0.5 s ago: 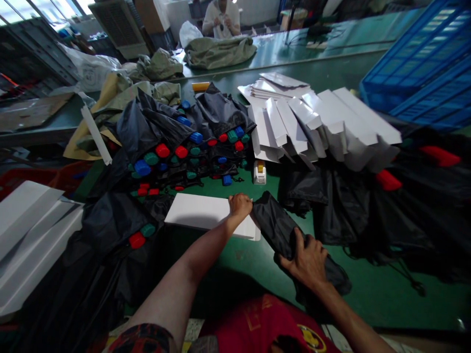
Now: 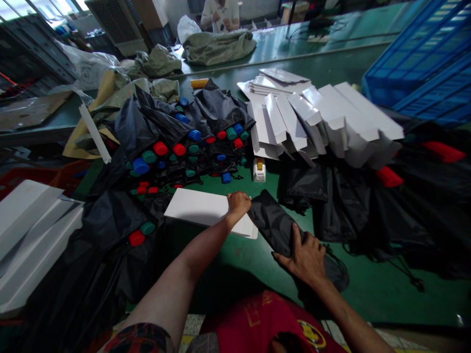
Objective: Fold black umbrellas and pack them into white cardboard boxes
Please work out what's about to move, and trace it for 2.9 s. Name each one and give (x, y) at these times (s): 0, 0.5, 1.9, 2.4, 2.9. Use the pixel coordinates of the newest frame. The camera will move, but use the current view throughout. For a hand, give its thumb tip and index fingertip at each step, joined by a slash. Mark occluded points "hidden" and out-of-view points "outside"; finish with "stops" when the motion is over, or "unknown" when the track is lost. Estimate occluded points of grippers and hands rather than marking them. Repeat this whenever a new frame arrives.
white cardboard box: (209, 211) (209, 211) (206, 209) (209, 212) (239, 207)
black drawstring pouch: (296, 239) (296, 240) (265, 229) (258, 226) hidden
left hand: (246, 199)/(249, 200) (246, 198)/(248, 200) (249, 200)/(248, 204) (176, 189)/(169, 194) (198, 190)/(191, 199)
right hand: (279, 249)/(296, 225) (281, 250)/(292, 227) (254, 245)/(250, 212) (279, 228)/(289, 221) unknown

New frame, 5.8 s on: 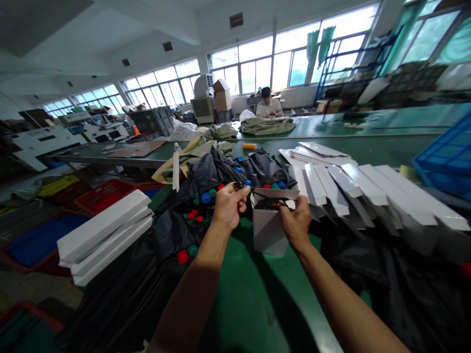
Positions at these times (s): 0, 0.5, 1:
left hand: (252, 187)/(247, 189) (248, 187)/(248, 185) (261, 195)/(256, 193)

